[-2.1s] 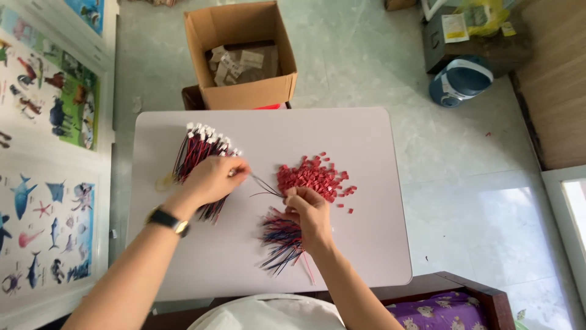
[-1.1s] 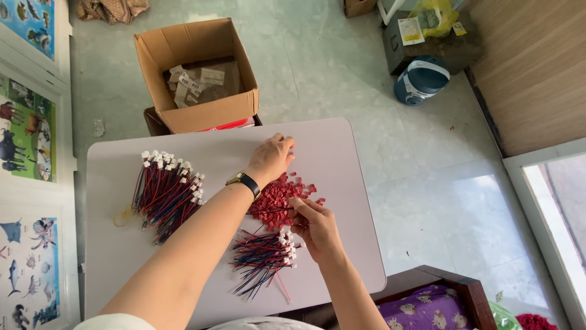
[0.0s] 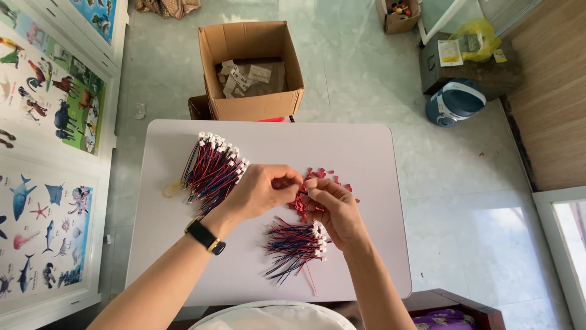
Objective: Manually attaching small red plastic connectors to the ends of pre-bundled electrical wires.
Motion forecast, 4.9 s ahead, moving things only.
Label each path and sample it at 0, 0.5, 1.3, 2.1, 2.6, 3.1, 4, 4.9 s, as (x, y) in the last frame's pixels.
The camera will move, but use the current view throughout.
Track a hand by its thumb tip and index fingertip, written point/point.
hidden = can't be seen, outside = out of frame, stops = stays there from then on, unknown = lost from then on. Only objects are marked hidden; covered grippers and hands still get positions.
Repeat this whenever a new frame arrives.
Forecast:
wire lead with white plug: (291, 187) (289, 195) (299, 236) hidden hidden hidden hidden hidden
wire lead with white plug: hidden hidden hidden (263, 203) (312, 205) (316, 197) (294, 199) (304, 240)
left hand: (300, 190)/(302, 191) (295, 196)/(304, 193) (250, 209)/(254, 206) (247, 206)/(248, 202) (323, 161)/(324, 165) (341, 177)/(341, 179) (302, 201)/(309, 197) (248, 206)/(248, 203)
right hand: (313, 191)/(309, 185) (304, 193)/(298, 192) (317, 237)/(315, 244) (279, 200)/(280, 193) (334, 203)/(331, 202) (341, 185)/(334, 188) (310, 199)/(304, 200) (322, 242)/(329, 239)

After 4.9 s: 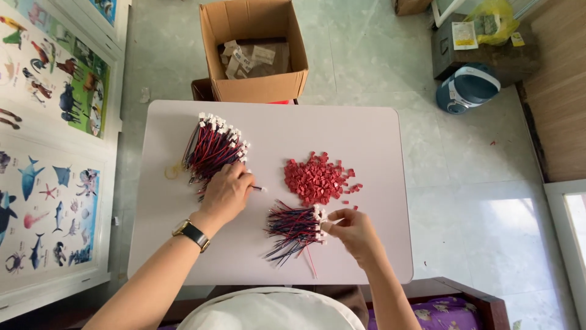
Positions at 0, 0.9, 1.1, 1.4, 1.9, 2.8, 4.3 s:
wire lead with white plug: (254, 187) (276, 187) (274, 191) (277, 191) (275, 188) (287, 178) hidden
left hand: (249, 189)/(249, 185) (283, 158)/(280, 160) (294, 159)/(293, 154) (294, 156)/(292, 157) (295, 158)/(288, 159) (296, 182)/(301, 181) (308, 244)/(294, 198)
right hand: (322, 224)/(329, 222) (300, 194)/(296, 191) (298, 194)/(293, 190) (302, 193)/(296, 190) (302, 190)/(295, 186) (310, 180)/(302, 182) (320, 252)/(321, 267)

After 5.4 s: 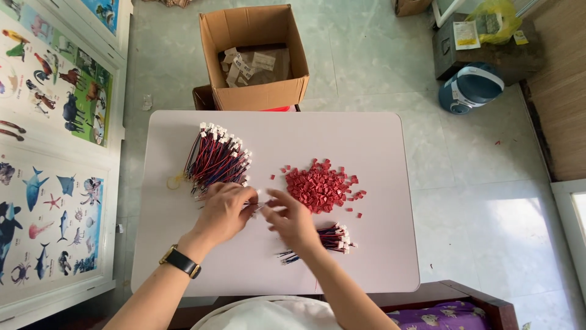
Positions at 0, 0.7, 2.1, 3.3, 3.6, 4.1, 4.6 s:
wire lead with white plug: (251, 204) (276, 208) (290, 195) (295, 203) (295, 214) (298, 222) hidden
left hand: (257, 208)/(256, 203) (238, 193)/(239, 200) (298, 201)/(302, 199) (298, 207)/(307, 203) (301, 220)/(307, 215) (308, 229)/(312, 224) (241, 224)/(239, 224)
right hand: (260, 208)/(268, 193) (301, 209)/(300, 210) (308, 197)/(305, 195) (312, 204)/(308, 207) (315, 215)/(310, 218) (320, 223)/(315, 225) (343, 226)/(345, 217)

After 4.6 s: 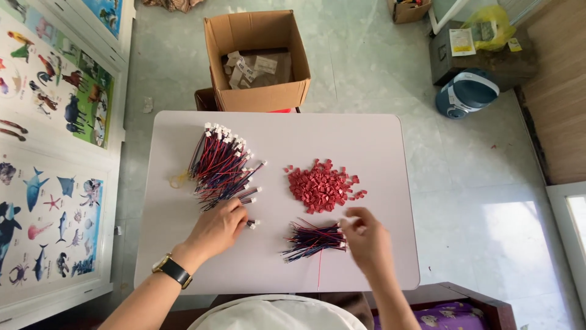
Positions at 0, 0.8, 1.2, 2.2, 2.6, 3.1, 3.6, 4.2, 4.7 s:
wire lead with white plug: (242, 196) (280, 189) (296, 194) (293, 182) (295, 182) (295, 186) (322, 211) hidden hidden
wire lead with white plug: (247, 222) (247, 222) (247, 222) (247, 222) (247, 222) (247, 222) (247, 222) (288, 207) (316, 178)
left hand: (242, 221)/(240, 221) (263, 191)/(261, 192) (285, 167)/(282, 166) (305, 190)/(306, 188) (304, 189)/(306, 188) (306, 197)/(308, 193) (279, 199)/(283, 196) (289, 189)/(288, 191) (305, 182)/(306, 181)
right hand: (342, 222)/(344, 213) (311, 189)/(309, 187) (317, 182)/(314, 181) (307, 190)/(299, 188) (314, 188)/(309, 191) (311, 189)/(307, 191) (336, 211)/(335, 214) (299, 208)/(298, 207) (313, 180)/(306, 188)

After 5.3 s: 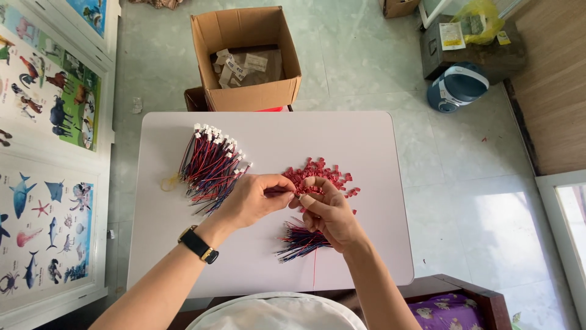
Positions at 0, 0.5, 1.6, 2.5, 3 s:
wire lead with white plug: hidden hidden (264, 228) (295, 201) (281, 184)
left hand: (292, 199)/(295, 194) (297, 206)/(302, 204) (271, 224)/(267, 226) (306, 181)/(302, 186) (291, 188)/(292, 187)
right hand: (304, 198)/(305, 183) (306, 201)/(300, 200) (277, 218)/(277, 215) (311, 187)/(307, 195) (297, 188)/(292, 185)

